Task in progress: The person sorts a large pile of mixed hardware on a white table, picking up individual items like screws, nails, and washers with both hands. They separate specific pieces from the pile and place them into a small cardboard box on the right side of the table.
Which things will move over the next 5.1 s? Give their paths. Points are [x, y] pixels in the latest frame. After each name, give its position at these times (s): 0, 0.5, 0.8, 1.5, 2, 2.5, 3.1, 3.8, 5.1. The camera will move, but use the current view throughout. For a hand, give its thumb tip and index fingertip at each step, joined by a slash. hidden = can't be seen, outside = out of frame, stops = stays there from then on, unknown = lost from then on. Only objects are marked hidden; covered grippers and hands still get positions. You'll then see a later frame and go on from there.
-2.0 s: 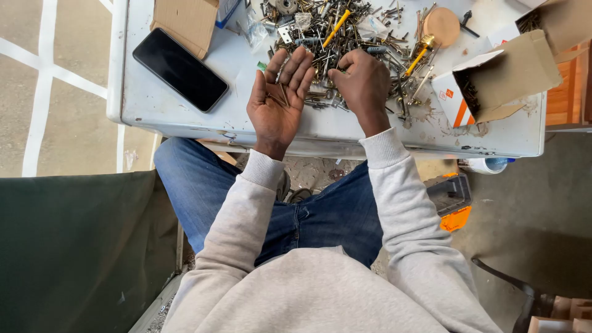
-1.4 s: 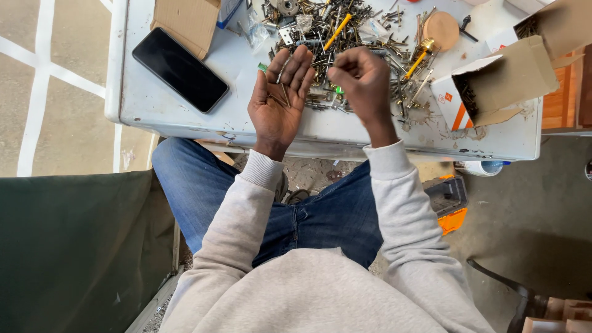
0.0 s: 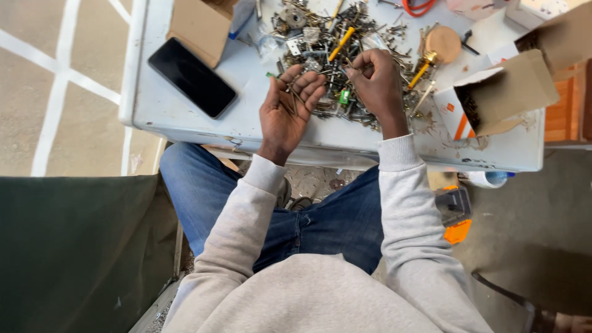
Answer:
right hand: [349, 71]/[355, 68] [356, 74]/[351, 68] [325, 85]/[321, 86] [326, 57]/[322, 61] [317, 123]/[319, 126] [330, 121]/[332, 124] [303, 114]/[307, 103] [358, 99]/[361, 98] [394, 82]/[394, 81]

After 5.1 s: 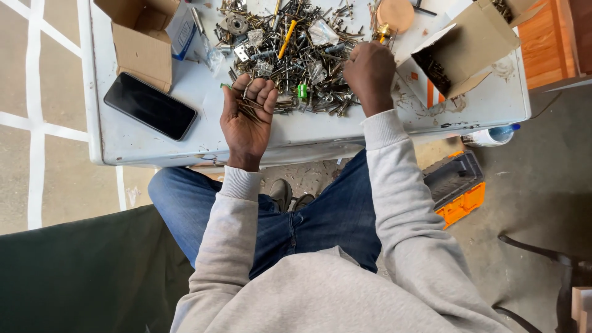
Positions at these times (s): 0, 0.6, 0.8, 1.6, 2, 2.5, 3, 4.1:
right hand: [351, 64]/[351, 62] [347, 72]/[351, 68] [359, 64]/[353, 64] [353, 57]/[351, 56] [263, 102]/[264, 105] [349, 68]/[340, 57] [338, 63]/[338, 64] [256, 63]/[258, 75]

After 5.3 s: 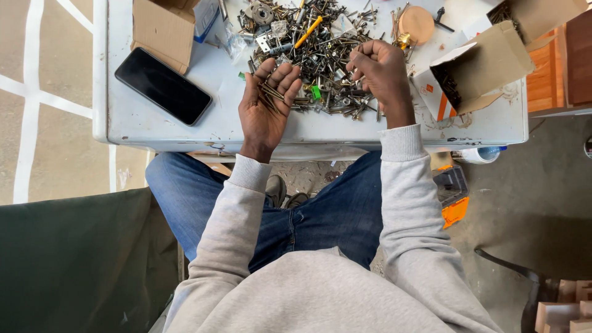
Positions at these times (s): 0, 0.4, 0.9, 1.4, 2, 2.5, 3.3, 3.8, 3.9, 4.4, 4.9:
left hand: [247, 74]/[274, 62] [249, 73]/[276, 62] [248, 75]/[275, 69] [251, 76]/[276, 74] [251, 74]/[276, 72] [251, 75]/[273, 78] [252, 75]/[274, 78] [250, 74]/[277, 72] [250, 73]/[278, 65] [251, 75]/[273, 62] [257, 73]/[279, 66]
right hand: [352, 56]/[352, 58] [325, 70]/[323, 65] [324, 53]/[323, 57] [359, 46]/[363, 36] [337, 54]/[340, 41] [325, 43]/[329, 15] [402, 28]/[414, 23] [368, 18]/[369, 15] [343, 39]/[345, 39] [285, 74]/[288, 73] [412, 55]/[408, 49]

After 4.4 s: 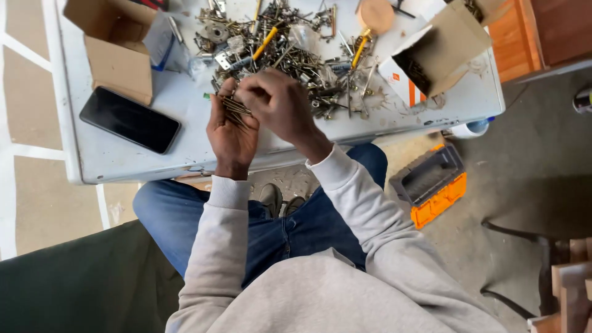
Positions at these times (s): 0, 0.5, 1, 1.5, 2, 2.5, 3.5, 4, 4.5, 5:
bunch of long screws: [235, 110] [237, 109] [234, 112] [232, 113] [229, 112] [231, 111] [232, 110] [231, 101] [231, 92] [245, 87]
yellow wall plug: [359, 52] [358, 44] hidden hidden hidden [344, 62] stops
left hand: [210, 96]/[230, 80] [214, 94]/[232, 84] [211, 96]/[233, 86] [210, 97]/[232, 87] [208, 95]/[229, 87] [207, 94]/[230, 80] [212, 89]/[230, 93] [214, 82]/[234, 88] [217, 73]/[234, 79] [229, 71]/[250, 59]
right hand: [238, 91]/[242, 89] [370, 47]/[365, 42] [338, 49]/[358, 54] [285, 59]/[304, 66] [282, 74]/[280, 72] [279, 67]/[274, 65] [301, 71]/[297, 67] [277, 74]/[275, 65] [274, 57]/[280, 54] [278, 38]/[279, 33]

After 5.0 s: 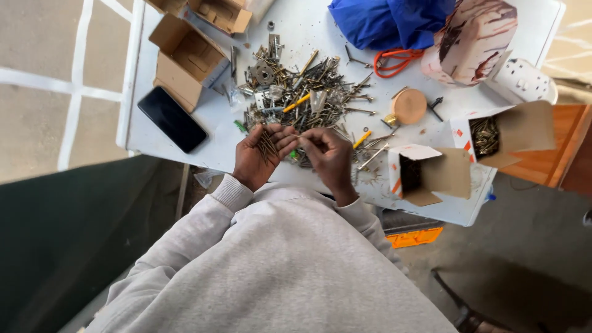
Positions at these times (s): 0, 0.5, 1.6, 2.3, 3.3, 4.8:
bunch of long screws: [266, 145] [257, 174] [220, 131] [219, 124] [185, 120] hidden
round metal disc with hole: [264, 75] [264, 75] [264, 75] [262, 70] [297, 88] [297, 88]
left hand: [260, 126]/[279, 126] [245, 158]/[256, 164] [212, 115]/[230, 103] [221, 111]/[227, 117] [181, 107]/[191, 110] [249, 85]/[256, 86]
right hand: [300, 138]/[303, 135] [287, 156]/[287, 153] [273, 130]/[277, 125] [253, 64]/[245, 46] [242, 95]/[240, 81] [312, 157]/[311, 156]

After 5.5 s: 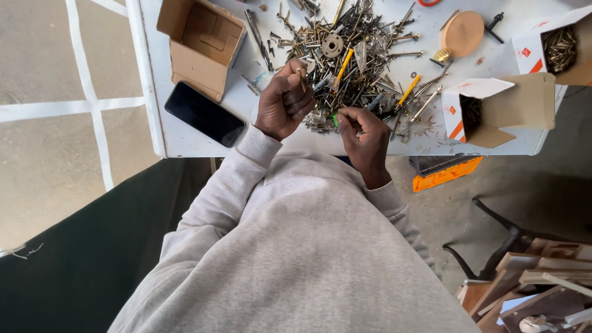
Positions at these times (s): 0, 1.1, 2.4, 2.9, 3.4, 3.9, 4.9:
bunch of long screws: hidden [303, 111] [256, 98] [251, 98] [252, 96] [248, 96] [256, 96]
yellow wall plug: [344, 66] [344, 66] [344, 66] [342, 57] [323, 45] [293, 42] [293, 42]
left hand: [299, 78]/[302, 76] [335, 120]/[337, 116] [254, 86]/[265, 83] [253, 86]/[259, 87] [255, 86]/[261, 86] [251, 86]/[257, 87] [261, 85]/[267, 87]
right hand: [340, 115]/[339, 114] [327, 118]/[340, 119] [344, 85]/[350, 87] [335, 64]/[341, 74] [319, 47]/[321, 53] [344, 71]/[346, 68] [336, 67]/[344, 72]

